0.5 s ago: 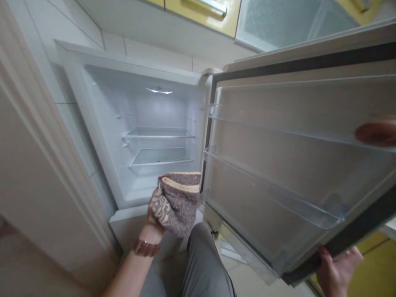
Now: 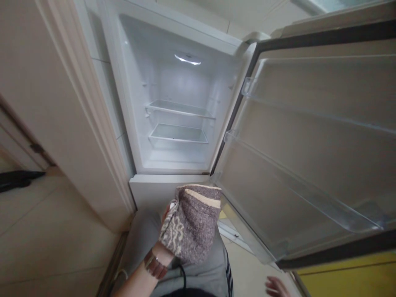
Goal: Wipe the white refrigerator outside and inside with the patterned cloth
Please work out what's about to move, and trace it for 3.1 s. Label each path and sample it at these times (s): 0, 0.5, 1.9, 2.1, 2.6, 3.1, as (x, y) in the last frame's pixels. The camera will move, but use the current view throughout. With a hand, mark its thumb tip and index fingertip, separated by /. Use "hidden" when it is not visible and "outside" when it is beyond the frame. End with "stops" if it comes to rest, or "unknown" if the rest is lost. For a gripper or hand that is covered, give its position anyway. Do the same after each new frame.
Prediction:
brown patterned cloth: hidden (199, 249) (177, 172) (191, 111) (237, 100) (286, 87)
right hand: (259, 274)/(257, 279) (218, 251)/(213, 241) (242, 229)/(237, 216) (238, 229)/(235, 214) stops

